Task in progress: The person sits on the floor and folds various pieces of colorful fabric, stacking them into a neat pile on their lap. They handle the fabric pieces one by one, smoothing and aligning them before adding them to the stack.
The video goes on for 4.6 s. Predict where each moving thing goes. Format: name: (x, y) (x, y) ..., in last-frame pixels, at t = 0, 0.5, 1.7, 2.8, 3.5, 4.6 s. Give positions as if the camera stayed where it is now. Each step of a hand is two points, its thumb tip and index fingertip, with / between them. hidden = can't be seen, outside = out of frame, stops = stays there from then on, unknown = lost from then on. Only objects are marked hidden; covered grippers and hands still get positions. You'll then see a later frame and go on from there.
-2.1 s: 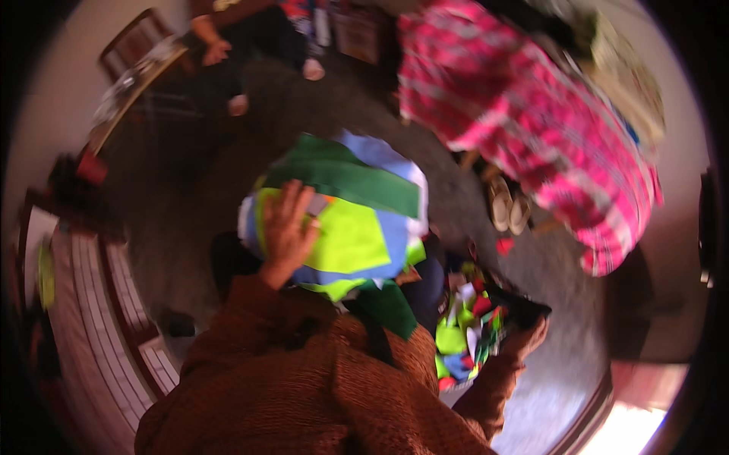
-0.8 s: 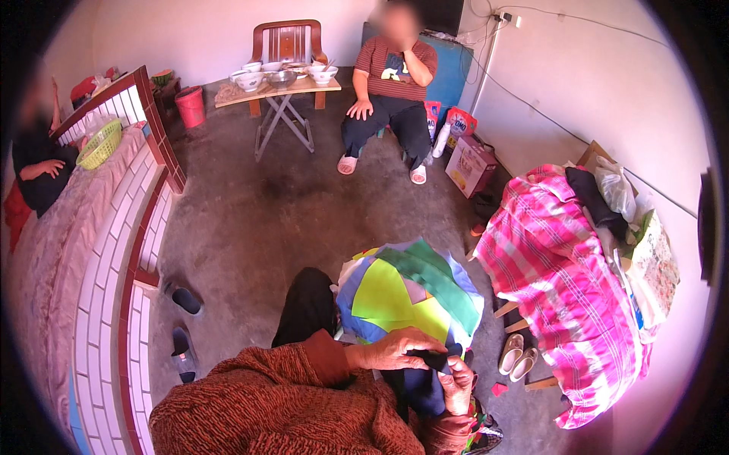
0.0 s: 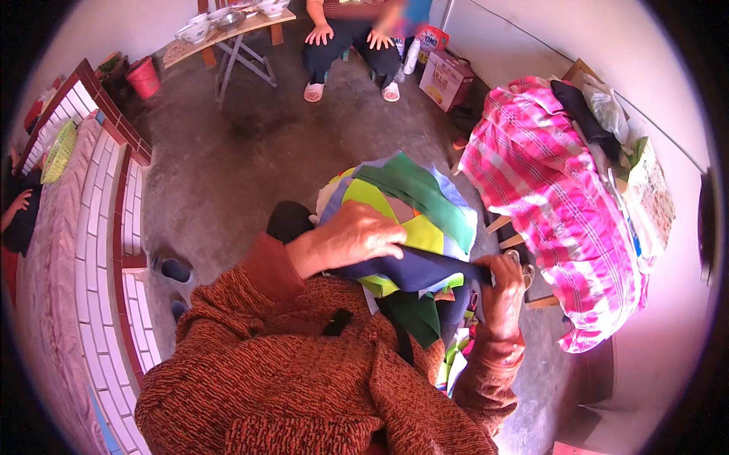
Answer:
navy blue fabric piece: (415, 268) (430, 139) (407, 185) stops
long green fabric strip: hidden hidden hidden (460, 377) (485, 389) (493, 234)
left hand: (398, 253)/(397, 240) (384, 148)/(386, 149) (415, 223)/(429, 196) (415, 222)/(423, 192) (415, 221)/(426, 194) (419, 226)/(419, 202)
right hand: (485, 281)/(481, 263) (503, 196)/(497, 185) (506, 354)/(510, 346) (454, 379)/(458, 380) (500, 395)/(496, 396) (563, 257)/(559, 231)

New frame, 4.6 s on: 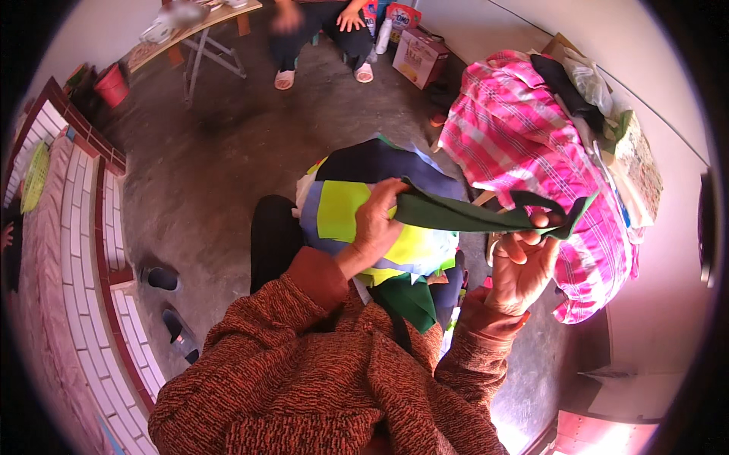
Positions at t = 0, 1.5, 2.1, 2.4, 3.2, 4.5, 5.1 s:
long green fabric strip: (484, 216) (378, 218) (376, 217) (378, 216) (376, 219) (397, 228) (397, 228)
left hand: (405, 211)/(404, 187) (309, 194)/(309, 178) (298, 196)/(299, 174) (306, 199)/(310, 178) (304, 200)/(295, 178) (394, 225)/(404, 194) (393, 224)/(399, 193)
right hand: (559, 239)/(553, 212) (467, 237)/(482, 229) (447, 238)/(450, 237) (443, 235)/(448, 237) (450, 240)/(455, 241) (475, 271)/(484, 259) (433, 358)/(451, 350)

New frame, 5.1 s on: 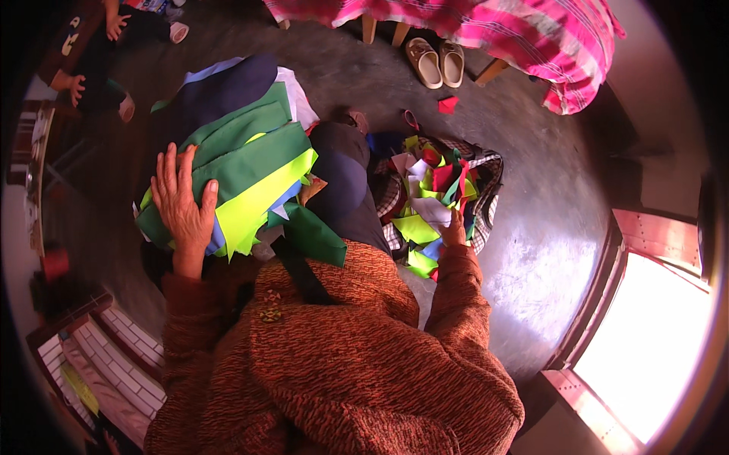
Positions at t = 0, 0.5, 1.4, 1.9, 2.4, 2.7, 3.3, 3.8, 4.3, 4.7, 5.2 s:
pale lavender fabric scrap: (431, 212) (435, 225) (257, 259) (264, 222) (181, 188) stops
neon yellow fabric triangle: (415, 229) (415, 229) (415, 229) (415, 229) (415, 229) (415, 229) (415, 229) (415, 229) (428, 228) (448, 195) (189, 90)
left hand: (212, 180)/(189, 147) (214, 179)/(191, 146) (227, 247)/(250, 192) (216, 214)/(219, 200) (133, 193)/(112, 189) (181, 176)/(152, 159) (188, 176)/(167, 152) (185, 179)/(166, 152) (184, 179)/(165, 153) (194, 176)/(171, 153) (198, 175)/(172, 152)
right hand: (437, 224)/(451, 204) (442, 228)/(446, 227) (278, 240)/(261, 219) (293, 227)/(273, 183) (277, 170)/(270, 147) (373, 146)/(373, 139) (452, 220)/(453, 213) (425, 215)/(429, 207) (445, 227)/(450, 218) (472, 178)/(473, 164) (256, 53)/(250, 23)

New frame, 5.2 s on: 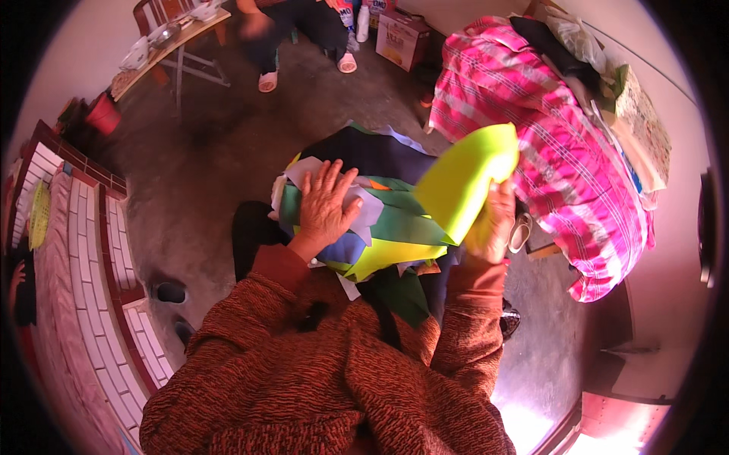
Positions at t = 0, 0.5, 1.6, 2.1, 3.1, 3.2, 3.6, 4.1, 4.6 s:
neon yellow fabric triangle: (469, 180) (404, 207) (416, 202) stops
notched green fabric piece: hidden hidden (455, 339) (440, 341) (503, 336) (511, 336) (546, 322) (508, 266) (431, 239)
left hand: (358, 201)/(353, 170) (359, 203)/(354, 171) (343, 193)/(343, 165) (341, 194)/(339, 166) (341, 193)/(342, 165) (340, 193)/(339, 162) (411, 253)/(425, 202) (458, 242)/(463, 229) (359, 200)/(379, 186)
right hand: (485, 183)/(488, 161) (432, 197)/(458, 174) (483, 283)/(491, 275) (453, 337)/(462, 342) (520, 346)/(514, 333) (531, 342)/(523, 329) (574, 322)/(562, 303) (564, 269)/(538, 238) (492, 270)/(494, 268)

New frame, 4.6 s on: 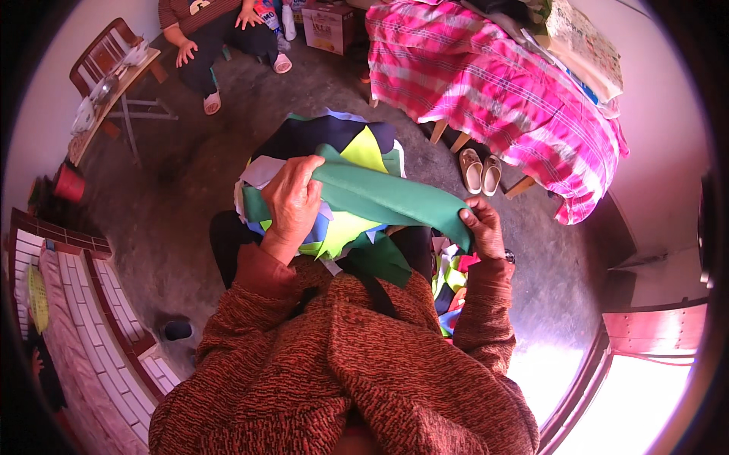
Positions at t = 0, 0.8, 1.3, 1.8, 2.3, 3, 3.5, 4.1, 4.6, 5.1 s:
notched green fabric piece: (390, 197) (369, 196) (362, 195) (326, 153) (330, 177) stops
left hand: (307, 179)/(319, 159) (303, 189)/(307, 172) (296, 189)/(306, 163) (241, 154)/(244, 134) (259, 174)/(252, 154) (302, 170)/(297, 146) (318, 168)/(317, 143) stops
right hand: (461, 211)/(463, 209) (432, 229)/(435, 227) (436, 229)/(438, 223) (416, 168)/(418, 159) (367, 179)/(380, 142) (326, 207)/(332, 169) (418, 209)/(420, 194) (442, 283)/(456, 271) (431, 286)/(451, 281) (453, 289)/(456, 289)

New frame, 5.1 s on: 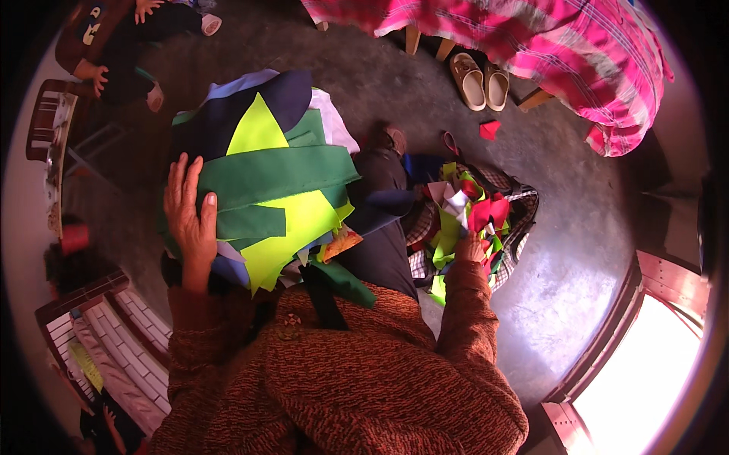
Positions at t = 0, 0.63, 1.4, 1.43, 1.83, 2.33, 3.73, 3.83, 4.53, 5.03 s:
bunch of blue, white and neon fabric scraps: (469, 241) (499, 240) (519, 242) (524, 240) (575, 225) (602, 182) (334, 257) (337, 256) (325, 258) (326, 259)
left hand: (209, 196)/(198, 162) (217, 188)/(204, 156) (217, 185)/(202, 155) (217, 185)/(202, 155) (219, 184)/(203, 154) (226, 184)/(206, 154) (338, 291)/(340, 254) (337, 286)/(334, 261) (278, 262)/(266, 240) (296, 276)/(297, 264)
right hand: (466, 232)/(471, 230) (509, 250)/(511, 248) (557, 238)/(559, 239) (563, 237)/(565, 235) (628, 242)/(626, 231) (689, 230)/(671, 175) (356, 288)/(348, 264) (356, 288)/(348, 261) (359, 292)/(347, 263) (354, 297)/(338, 266)

